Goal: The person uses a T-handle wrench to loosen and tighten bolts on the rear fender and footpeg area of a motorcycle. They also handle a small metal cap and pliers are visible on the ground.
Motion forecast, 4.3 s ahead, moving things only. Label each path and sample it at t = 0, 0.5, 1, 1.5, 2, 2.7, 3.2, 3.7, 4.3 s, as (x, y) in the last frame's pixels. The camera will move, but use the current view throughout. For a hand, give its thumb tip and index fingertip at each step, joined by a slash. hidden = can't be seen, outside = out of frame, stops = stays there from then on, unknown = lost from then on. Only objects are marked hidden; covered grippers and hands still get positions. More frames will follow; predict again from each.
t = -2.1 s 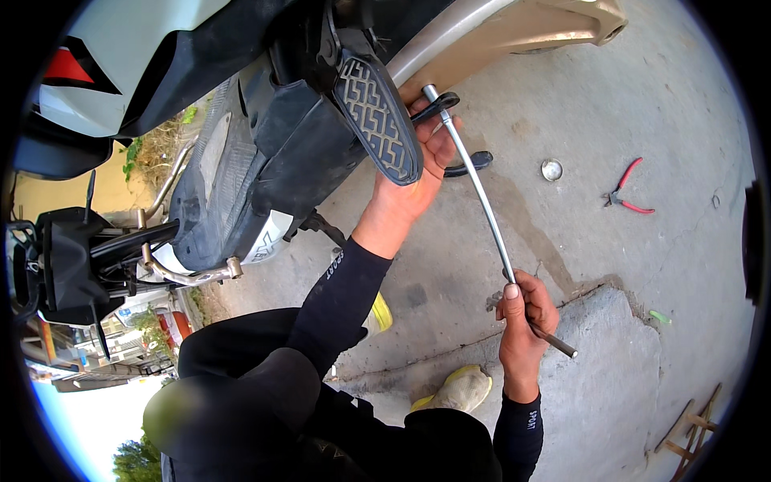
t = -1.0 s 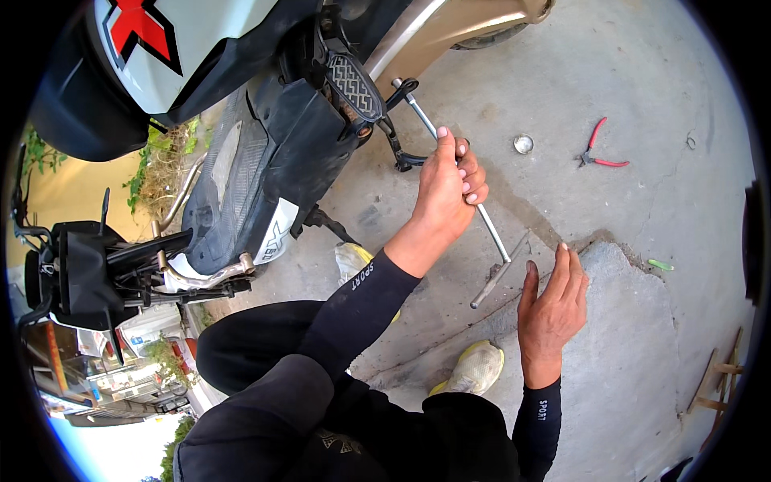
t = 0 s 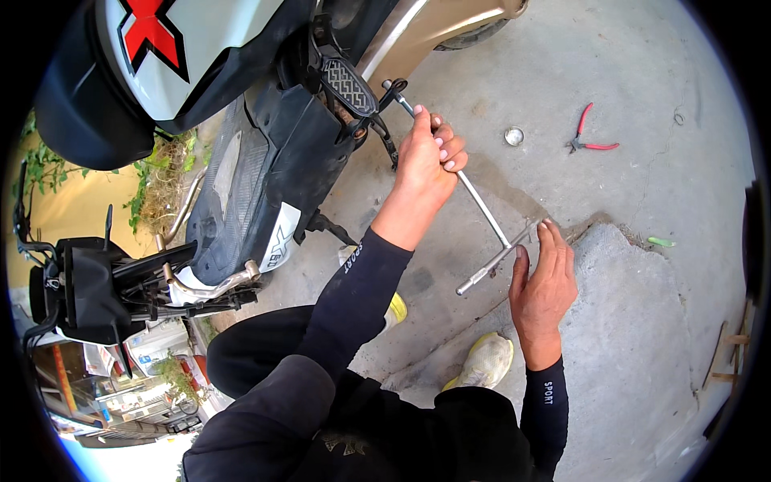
metal T-handle socket wrench: (458, 171) (449, 162) (441, 184) (445, 178) (430, 175) (433, 169) (435, 178) (445, 174) (441, 158)
left hand: (416, 105)/(437, 122) (402, 97)/(420, 114) (385, 95)/(394, 105) (388, 84)/(396, 95) (386, 84)/(392, 95) (389, 93)/(400, 100) (458, 208)/(478, 210) (475, 197)/(483, 191) (552, 245)/(511, 236)
right hand: (514, 246)/(523, 243) (497, 235)/(487, 246) (498, 234)/(479, 254) (485, 243)/(491, 243) (473, 241)/(470, 263) (463, 218)/(467, 204) (458, 229)/(460, 212) (471, 216)/(467, 207) (481, 242)/(489, 222)

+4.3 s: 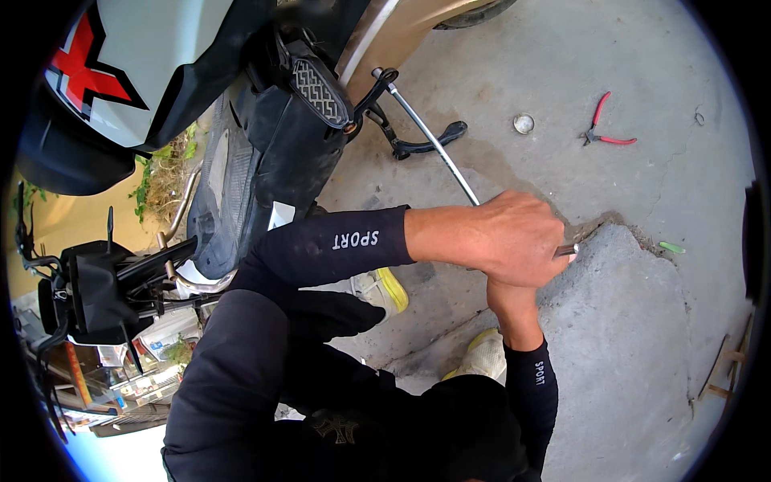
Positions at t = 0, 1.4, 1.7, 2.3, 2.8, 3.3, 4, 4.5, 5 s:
metal T-handle socket wrench: (443, 154) (441, 161) (434, 160) (448, 161) (445, 160) (446, 163) (688, 243) (691, 223) (694, 245)
left hand: (559, 260)/(515, 247) (530, 276)/(495, 266) (519, 277)/(496, 268) (531, 282)/(535, 267) (539, 268)/(539, 260) (543, 252)/(536, 251) (558, 319)/(582, 287) (621, 306)/(628, 287) (622, 300)/(629, 287)
right hand: (484, 245)/(494, 223) (472, 245)/(477, 223) (463, 245)/(470, 223) (475, 249)/(484, 228) (476, 248)/(487, 226) (473, 243)/(479, 225) (687, 276)/(686, 279) (688, 214)/(683, 216) (694, 240)/(689, 243)

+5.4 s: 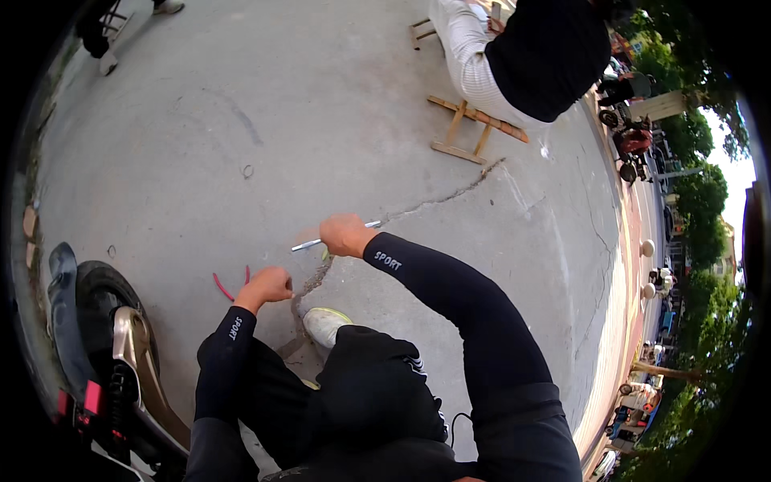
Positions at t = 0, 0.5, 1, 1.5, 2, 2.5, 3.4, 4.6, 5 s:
metal T-handle socket wrench: (337, 235) (224, 292) (188, 308) (185, 303) (185, 296) (186, 301) (181, 297) stops
left hand: (289, 292)/(283, 290) (188, 309)/(202, 314) (147, 310)/(154, 302) (145, 310)/(154, 305) (155, 305)/(166, 299) (158, 301)/(172, 296) (141, 305)/(153, 298) (192, 303)/(184, 309) (249, 271)/(233, 267)
right hand: (328, 241)/(329, 240) (252, 290)/(254, 285) (220, 309)/(213, 301) (222, 300)/(208, 291) (206, 287)/(208, 296) (227, 295)/(209, 291) (214, 286)/(202, 284) (214, 285)/(208, 286) (221, 285)/(213, 282)

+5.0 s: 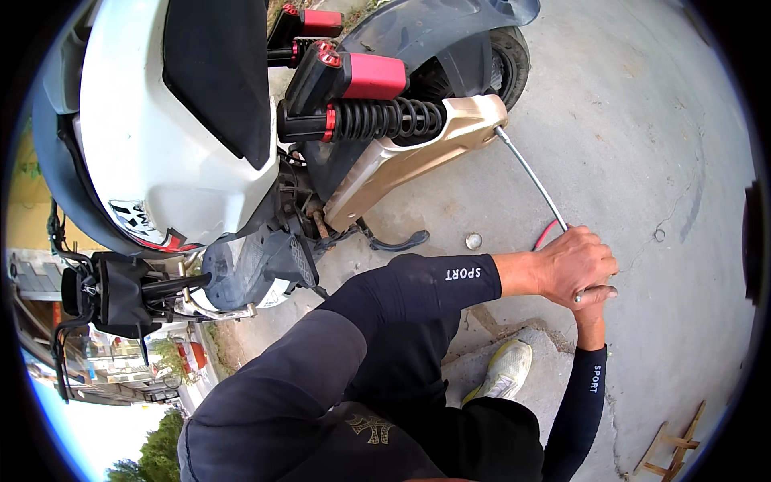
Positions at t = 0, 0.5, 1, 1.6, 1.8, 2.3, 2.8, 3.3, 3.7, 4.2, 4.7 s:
metal T-handle socket wrench: (545, 194) (541, 200) (542, 198) (535, 200) (579, 239) (586, 255) stops
small round metal cap: (473, 241) (473, 241) (473, 241) (473, 241) (473, 241) (477, 241) (544, 270) (564, 278) (571, 284) (566, 258) (537, 264)
left hand: (602, 302)/(601, 275) (616, 282)/(597, 279) (609, 274)/(599, 271) (620, 283)/(608, 270) (543, 304)/(539, 281) (485, 246)/(469, 234) (528, 257)/(539, 263) (527, 277)/(533, 259) (535, 284)/(549, 258) (545, 259)/(544, 252) (516, 271)/(515, 260)
right hand: (574, 256)/(573, 242) (574, 258)/(569, 247) (580, 253)/(575, 241) (579, 261)/(580, 245) (583, 287)/(590, 270) (562, 310)/(581, 287) (517, 278)/(546, 241) (555, 286)/(551, 243) (577, 287)/(555, 253) (568, 269)/(557, 254) (531, 274)/(531, 252)

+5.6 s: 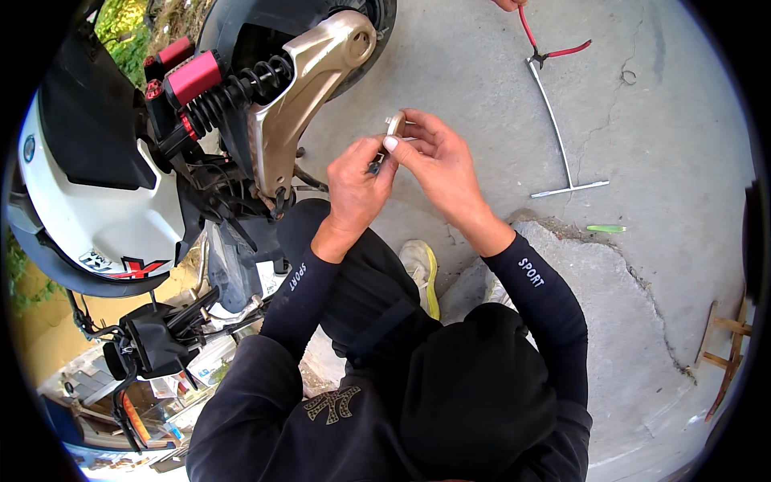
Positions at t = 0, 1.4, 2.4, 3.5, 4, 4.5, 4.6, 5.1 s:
metal T-handle socket wrench: (555, 125) (555, 125) (555, 125) (527, 110) (463, 173) (415, 116) (421, 112) (425, 104)
small round metal cap: (395, 125) (361, 40) (355, 45) stops
left hand: (396, 151)/(391, 137) (353, 54)/(329, 27) (351, 59)/(329, 29) (510, 123)/(481, 103) (465, 111)/(446, 97) (519, 202)/(512, 185) stops
right hand: (392, 141)/(402, 115) (371, 51)/(373, 39) (519, 127)/(531, 108) (506, 117)/(513, 109) (457, 158)/(457, 182) (422, 112)/(419, 152) (422, 113)/(418, 153) (431, 102)/(426, 141)

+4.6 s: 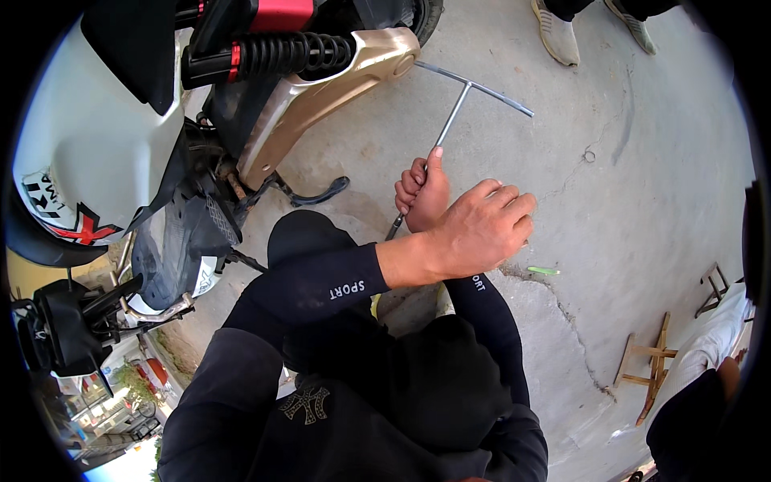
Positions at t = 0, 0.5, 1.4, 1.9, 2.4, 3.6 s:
metal T-handle socket wrench: (437, 146) (440, 140) (441, 145) (441, 139) (424, 150) (533, 357)
right hand: (438, 147)/(421, 181) (446, 139)/(429, 171) (443, 145)/(427, 178) (446, 140)/(429, 171) (428, 152)/(417, 184) (530, 391)/(535, 378)

